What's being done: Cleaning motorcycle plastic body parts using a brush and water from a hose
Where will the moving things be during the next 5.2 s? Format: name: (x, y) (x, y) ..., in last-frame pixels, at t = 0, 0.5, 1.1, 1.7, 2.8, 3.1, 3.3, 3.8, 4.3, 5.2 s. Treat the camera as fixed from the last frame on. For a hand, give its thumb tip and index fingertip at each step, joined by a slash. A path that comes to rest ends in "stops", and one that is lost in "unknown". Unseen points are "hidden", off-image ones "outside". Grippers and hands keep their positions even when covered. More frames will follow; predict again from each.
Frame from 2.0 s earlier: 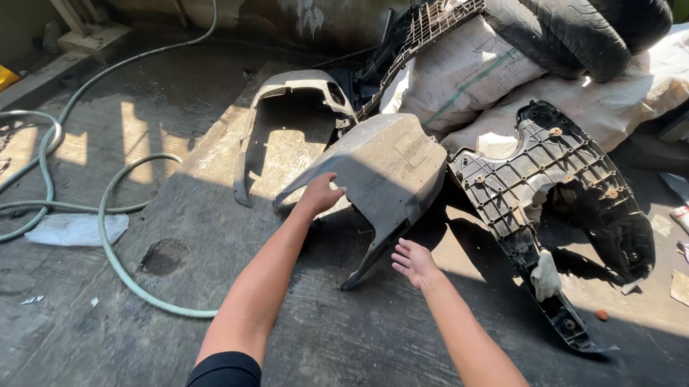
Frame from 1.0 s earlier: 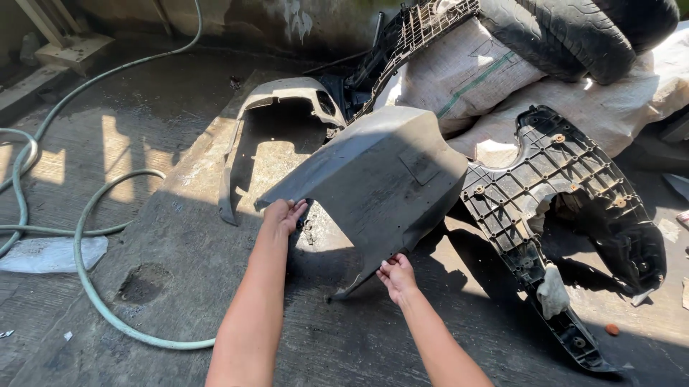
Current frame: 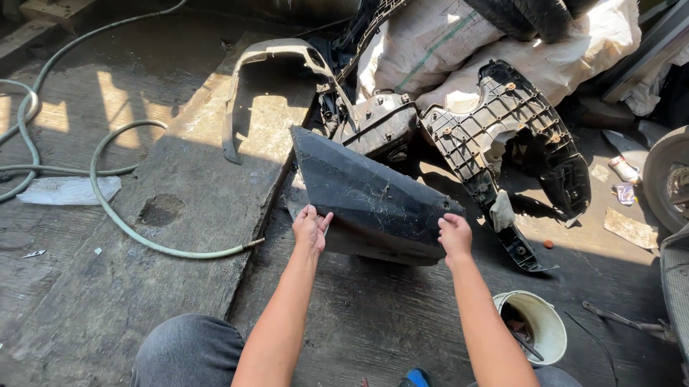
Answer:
black plastic motorcycle under-cover panel: (375, 204) (374, 216) (364, 214) (379, 215) (378, 212) (379, 212) (381, 209) (383, 208) (378, 210) (382, 222)
left hand: (309, 205)/(312, 204) (305, 219)/(308, 218) (438, 262)/(447, 235) (334, 187)/(316, 169) (228, 191)/(234, 204) (321, 178)/(300, 172) (300, 181)/(301, 176) (296, 216)/(293, 225) (292, 198)/(291, 193) (354, 192)/(347, 166)
right hand: (439, 220)/(444, 216) (442, 206)/(446, 204) (439, 207)/(442, 202) (441, 204)/(446, 201) (448, 211)/(452, 206) (445, 211)/(451, 206) (446, 211)/(452, 206) (449, 209)/(454, 204) (448, 212)/(452, 206) (450, 216)/(451, 212)

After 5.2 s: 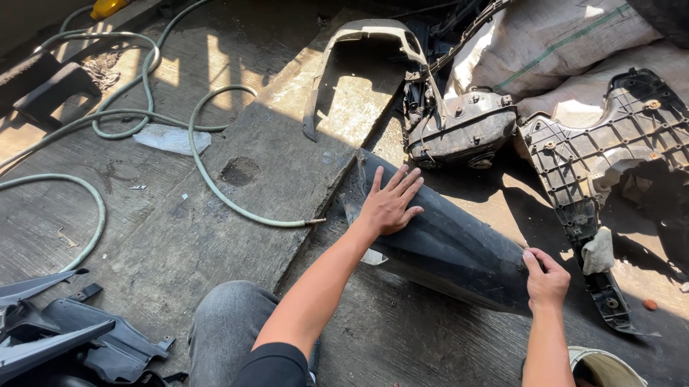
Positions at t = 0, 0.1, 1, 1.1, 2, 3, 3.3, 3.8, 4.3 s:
black plastic motorcycle under-cover panel: (444, 242) (446, 242) (445, 235) (445, 237) (422, 237) (411, 235) (408, 236) (413, 237) (425, 260)
left hand: (421, 208)/(419, 177) (411, 196)/(410, 172) (342, 175)/(344, 191) (336, 199)/(331, 210) (395, 179)/(379, 192) (381, 180)/(363, 193) (383, 180)/(361, 193) (375, 169)/(355, 182) (423, 211)/(414, 193)
right hand: (528, 254)/(530, 250) (530, 256)/(532, 250) (531, 255)/(534, 250) (533, 255)/(536, 251) (507, 232)/(519, 224) (536, 274)/(548, 266) (462, 256)/(484, 240) (536, 262)/(526, 275) (535, 256)/(529, 270)

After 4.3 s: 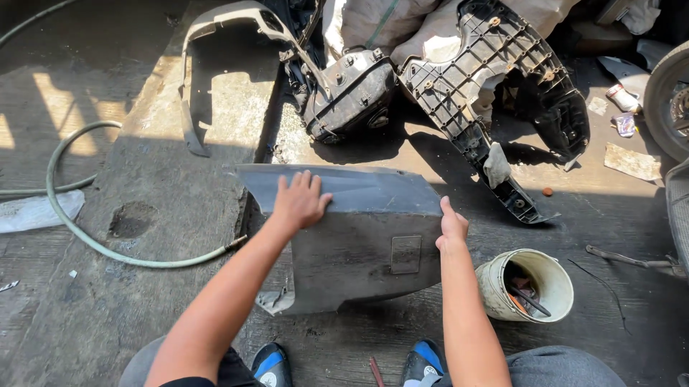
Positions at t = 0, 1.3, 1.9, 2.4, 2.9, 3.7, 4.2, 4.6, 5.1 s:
black plastic motorcycle under-cover panel: (350, 236) (348, 244) (355, 231) (337, 211) (355, 241) (368, 235) (357, 216) (350, 215) (354, 210)
left hand: (329, 192)/(317, 177) (269, 260)/(266, 269) (290, 229)/(277, 224) (283, 161)/(270, 165) (285, 159)/(286, 151) (260, 216)/(247, 204) (309, 265)/(300, 256) (293, 251)/(284, 240) (236, 238)/(211, 229)
right hand: (442, 195)/(442, 208) (372, 256)/(379, 239) (451, 229)/(445, 235) (455, 211)/(453, 198) (438, 202)/(439, 208) (444, 241)/(449, 250) (413, 264)/(421, 271) (412, 258)/(417, 255) (421, 253)/(426, 262)

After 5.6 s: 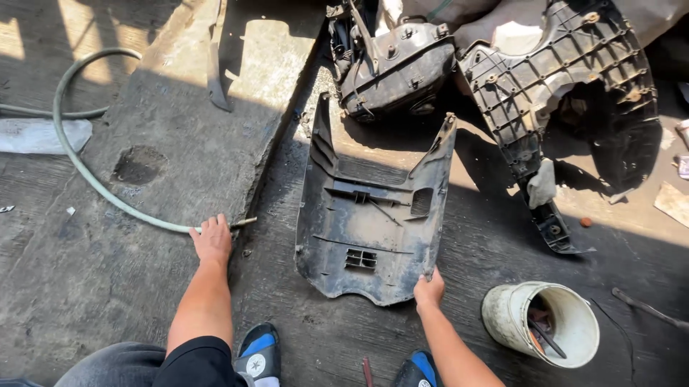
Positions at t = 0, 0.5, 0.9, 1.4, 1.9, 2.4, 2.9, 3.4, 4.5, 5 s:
pale green water hose: (84, 172) (94, 211) (153, 222) (180, 243) (187, 242) (171, 247) (175, 250) (168, 267) (164, 239) (153, 254)
left hand: (228, 230)/(220, 224) (252, 232)/(244, 232) (345, 210)/(339, 216) (356, 230)/(365, 233) (346, 249)/(352, 244) (348, 249)/(349, 252) (349, 247)/(351, 250) (332, 250)/(334, 249) (365, 239)/(361, 245) (283, 187)/(270, 185)
right hand: (422, 274)/(432, 263) (395, 239)/(409, 234) (350, 238)/(335, 247) (372, 256)/(364, 281) (362, 276)/(359, 297) (359, 276)/(358, 290) (361, 275)/(362, 290) (363, 264)/(360, 253) (372, 278)/(374, 264) (352, 250)/(352, 237)

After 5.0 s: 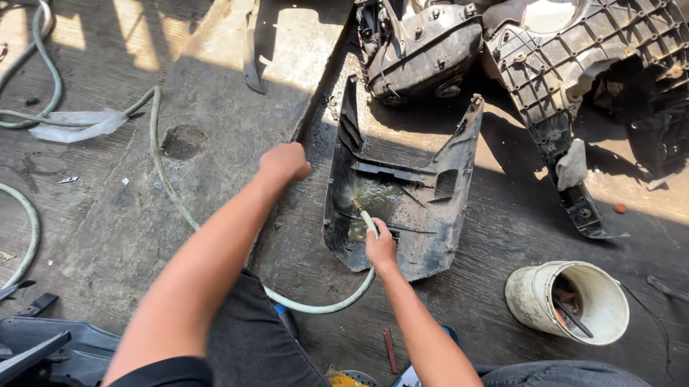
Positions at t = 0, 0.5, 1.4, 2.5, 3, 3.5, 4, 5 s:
pale green water hose: (188, 218) (219, 252) (228, 242) (178, 212) (229, 266) (224, 267) (228, 259) (236, 238)
left hand: (306, 164)/(294, 164) (267, 171)/(255, 164) (271, 168)/(257, 157) (276, 165)/(261, 160) (276, 167)/(258, 163) stops
right hand: (370, 230)/(370, 219) (362, 177)/(363, 167) (365, 177)/(368, 166) (371, 279)/(372, 269) (406, 289)/(411, 283) (394, 274)/(399, 266) (430, 263)/(438, 258) (434, 198)/(439, 194)

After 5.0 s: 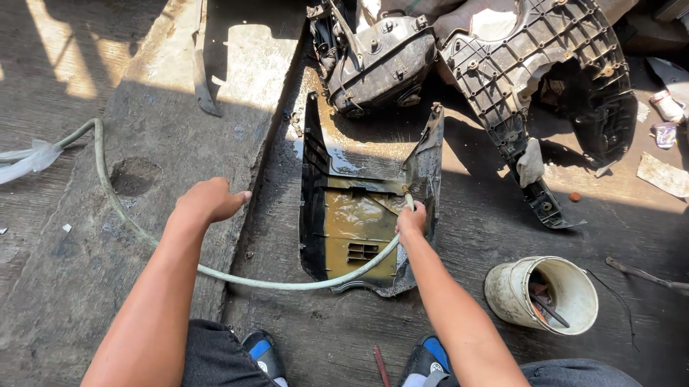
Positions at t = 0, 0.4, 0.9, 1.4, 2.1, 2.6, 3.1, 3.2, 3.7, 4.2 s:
pale green water hose: (207, 271) (203, 284) (205, 274) (213, 254) (208, 279) (204, 280) (196, 300) (193, 299) (120, 258) (126, 263)
right hand: (408, 207)/(413, 202) (370, 200)/(372, 196) (405, 202)/(411, 199) (431, 165)/(436, 161) (413, 235)/(422, 230) (411, 240)/(421, 236) (395, 288)/(403, 285) (389, 291)/(397, 288) (376, 305)/(384, 302) (364, 289)/(371, 282)

